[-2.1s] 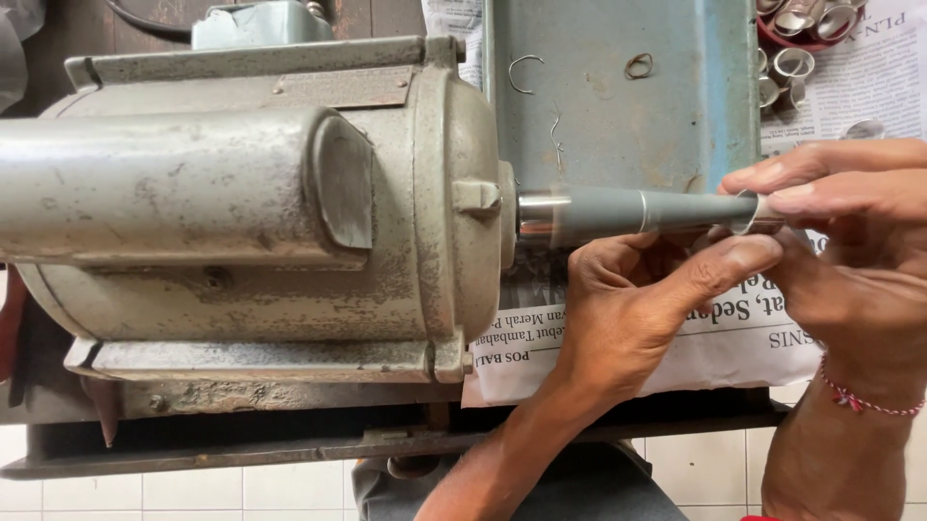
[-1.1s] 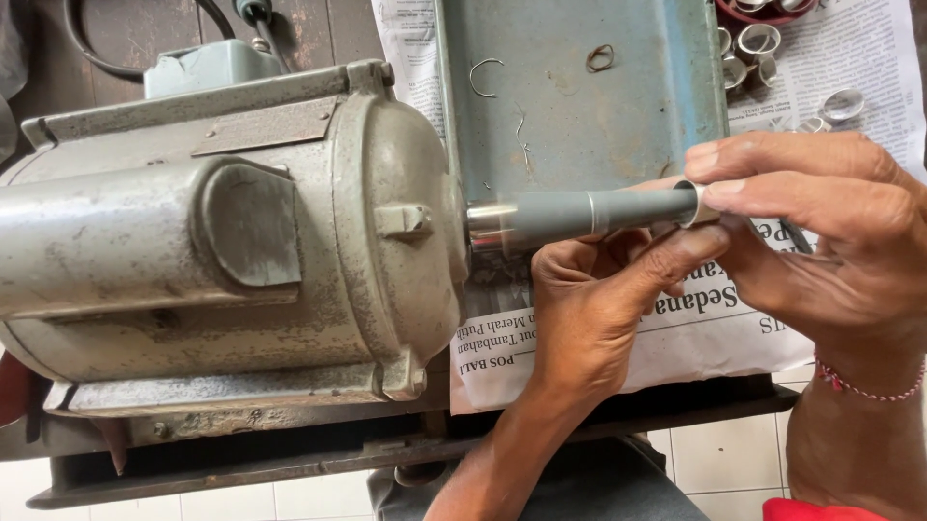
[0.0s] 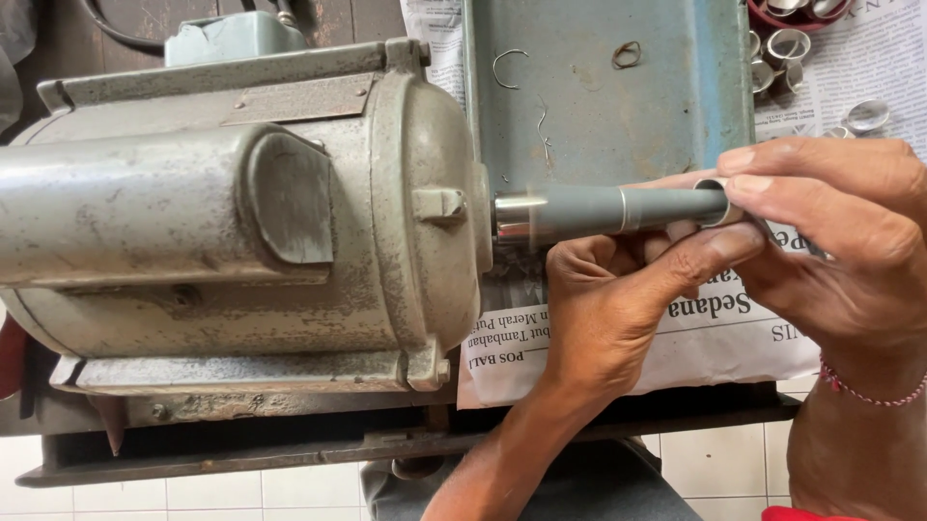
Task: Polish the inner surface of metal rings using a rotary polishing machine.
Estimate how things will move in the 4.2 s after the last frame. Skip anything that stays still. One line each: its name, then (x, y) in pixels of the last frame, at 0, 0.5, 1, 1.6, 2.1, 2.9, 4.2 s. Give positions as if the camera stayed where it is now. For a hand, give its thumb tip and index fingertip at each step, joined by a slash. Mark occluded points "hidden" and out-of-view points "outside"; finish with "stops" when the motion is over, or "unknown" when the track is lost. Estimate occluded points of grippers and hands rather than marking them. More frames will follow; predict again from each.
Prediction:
wide silver ring: (718, 203) (716, 200) (711, 192) (708, 201) (796, 188) (777, 194) (731, 190)
left hand: (743, 234)/(667, 274) (737, 237)/(715, 188) (741, 226)/(657, 266) (732, 239)/(668, 264) (752, 244)/(740, 184) (773, 231)/(741, 264) (735, 227)/(720, 185)
right hand: (715, 233)/(748, 178) (716, 230)/(742, 189) (698, 214)/(750, 163) (703, 231)/(737, 188) (785, 200)/(862, 175) (777, 223)/(835, 171) (744, 183)/(771, 187)

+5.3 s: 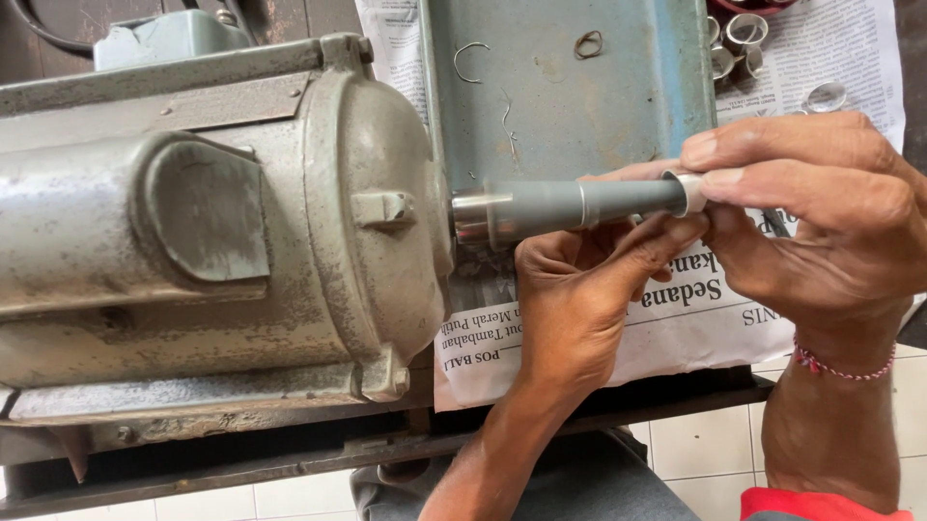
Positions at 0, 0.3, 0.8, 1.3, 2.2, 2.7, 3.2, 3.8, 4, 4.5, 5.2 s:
wide silver ring: (684, 192) (716, 191) (767, 198) (758, 215) (766, 201) (716, 192) (695, 202) (693, 210) (687, 215) (679, 216) (674, 215)
left hand: (695, 230)/(674, 182) (701, 213)/(697, 172) (737, 238)/(724, 187) (738, 229)/(711, 272) (725, 227)/(737, 229) (682, 230)/(697, 224) (665, 235)/(677, 232) (661, 241)/(657, 242) (659, 241)/(658, 239) (660, 247)/(658, 235) (662, 249)/(656, 240)
right hand: (698, 175)/(729, 183) (711, 181)/(766, 176) (747, 199)/(827, 166) (737, 228)/(764, 185) (757, 231)/(806, 174) (711, 197)/(742, 162) (688, 221)/(712, 167) (693, 244)/(712, 184) (685, 243)/(705, 184) (682, 248)/(696, 188) (672, 245)/(686, 183)

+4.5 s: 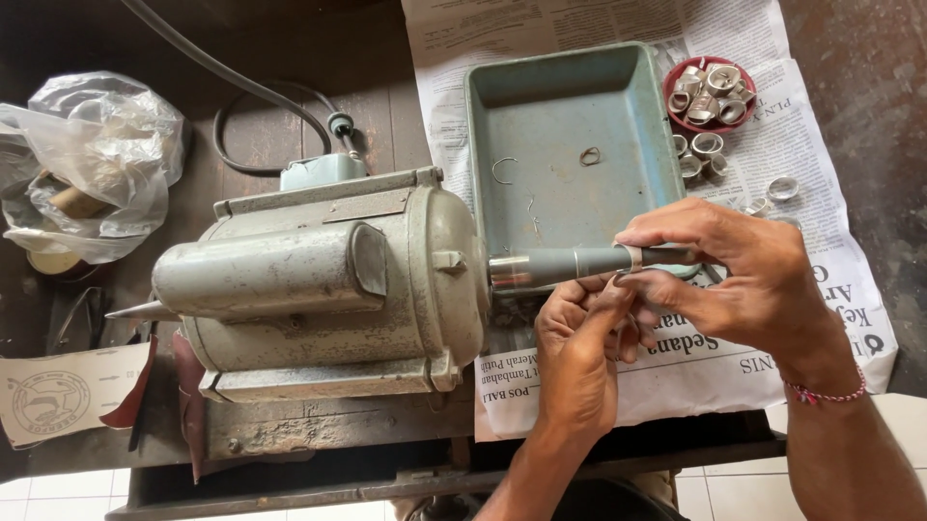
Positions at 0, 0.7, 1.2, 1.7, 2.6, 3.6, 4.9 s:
wide silver ring: (632, 259) (630, 259) (635, 263) (642, 269) (640, 268) (687, 281) (638, 254)
left hand: (623, 284)/(626, 278) (626, 286)/(626, 282) (623, 288)/(633, 299) (625, 283)/(637, 313) (621, 281)/(642, 287) (683, 294)/(682, 270) (616, 277)/(621, 244)
right hand: (632, 281)/(635, 236) (626, 280)/(629, 233) (629, 290)/(629, 246) (648, 289)/(638, 249) (651, 262)/(637, 253) (698, 302)/(704, 275) (633, 275)/(635, 231)

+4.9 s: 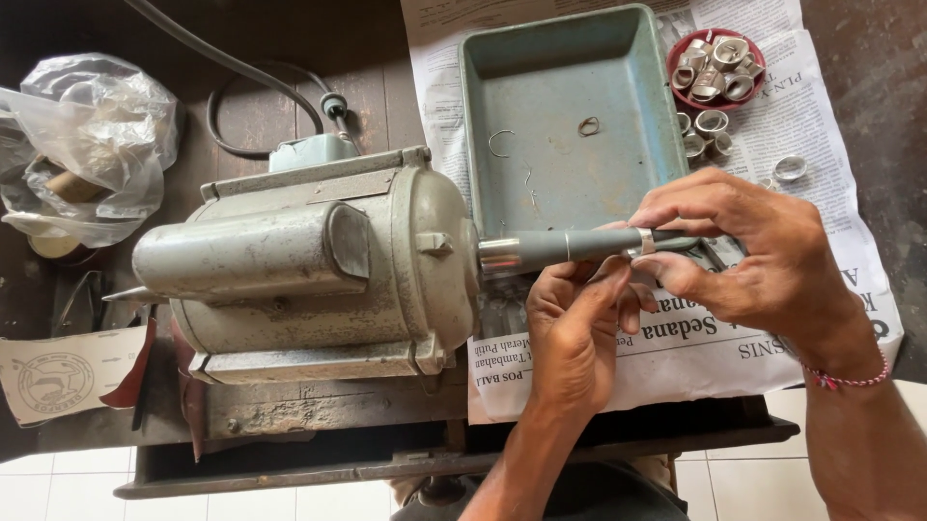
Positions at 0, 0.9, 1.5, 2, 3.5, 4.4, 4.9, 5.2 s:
left hand: (621, 266)/(627, 231) (617, 269)/(629, 253) (619, 273)/(629, 258) (623, 276)/(632, 256) (617, 280)/(628, 268) (617, 282)/(628, 279) stops
right hand: (638, 265)/(641, 217) (631, 257)/(633, 221) (630, 255)/(628, 225) (638, 265)/(639, 225) (631, 264)/(633, 235) stops

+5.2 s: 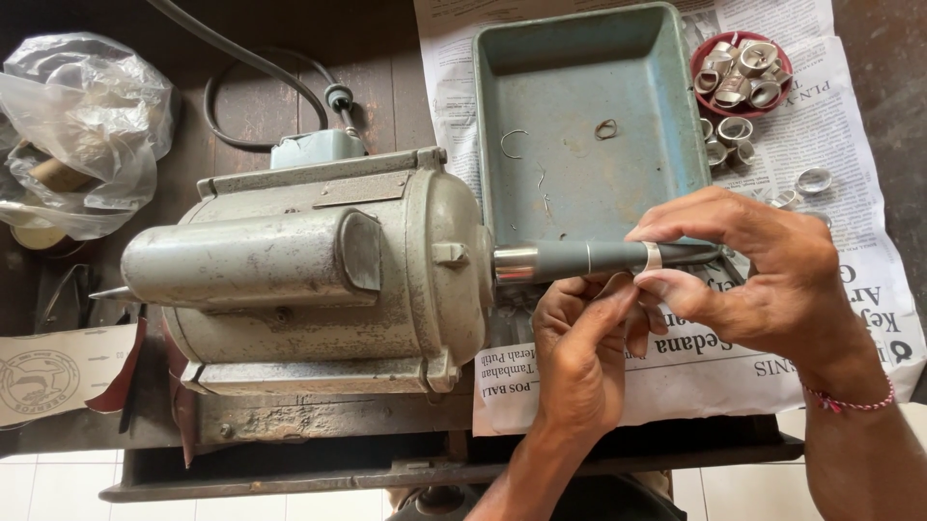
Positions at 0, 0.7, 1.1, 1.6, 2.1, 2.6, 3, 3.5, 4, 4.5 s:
wide silver ring: (652, 258) (650, 254) (649, 253) (675, 247) (785, 278) (746, 279) (740, 290) (766, 265) (718, 246) (703, 244)
left hand: (627, 286)/(639, 283) (626, 287)/(652, 275) (625, 286)/(647, 271) (640, 287)/(655, 268) (698, 295)/(712, 287) (746, 310)/(720, 253) (739, 307)/(729, 267) (705, 293)/(715, 285) (700, 293)/(708, 289) (692, 290)/(701, 289)
right hand: (643, 277)/(650, 235) (639, 274)/(653, 234) (640, 273)/(653, 233) (667, 258)/(674, 227) (761, 293)/(830, 262) (742, 281)/(761, 251) (747, 311)/(751, 274) (749, 284)/(782, 242) (705, 253)/(731, 222) (688, 253)/(712, 224)

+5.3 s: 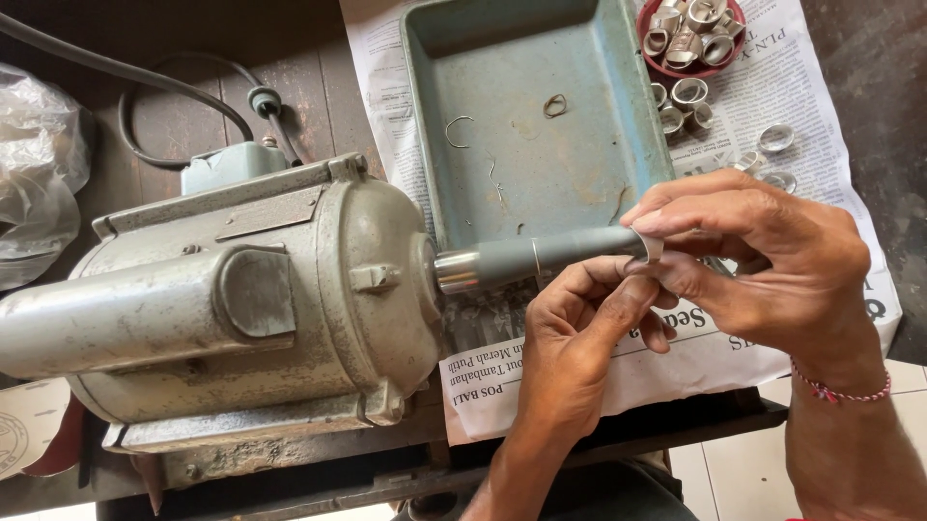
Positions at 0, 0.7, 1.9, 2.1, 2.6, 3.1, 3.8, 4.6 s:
wide silver ring: (647, 243) (645, 236) (651, 239) (649, 239) (686, 230) (685, 227) (646, 237) (654, 244)
right hand: (640, 253)/(653, 220) (637, 243)/(654, 215) (640, 247)/(658, 213) (637, 245)/(657, 211) (687, 248)/(721, 202) (682, 242)/(705, 206) (637, 241)/(662, 222) (647, 260)/(669, 219)

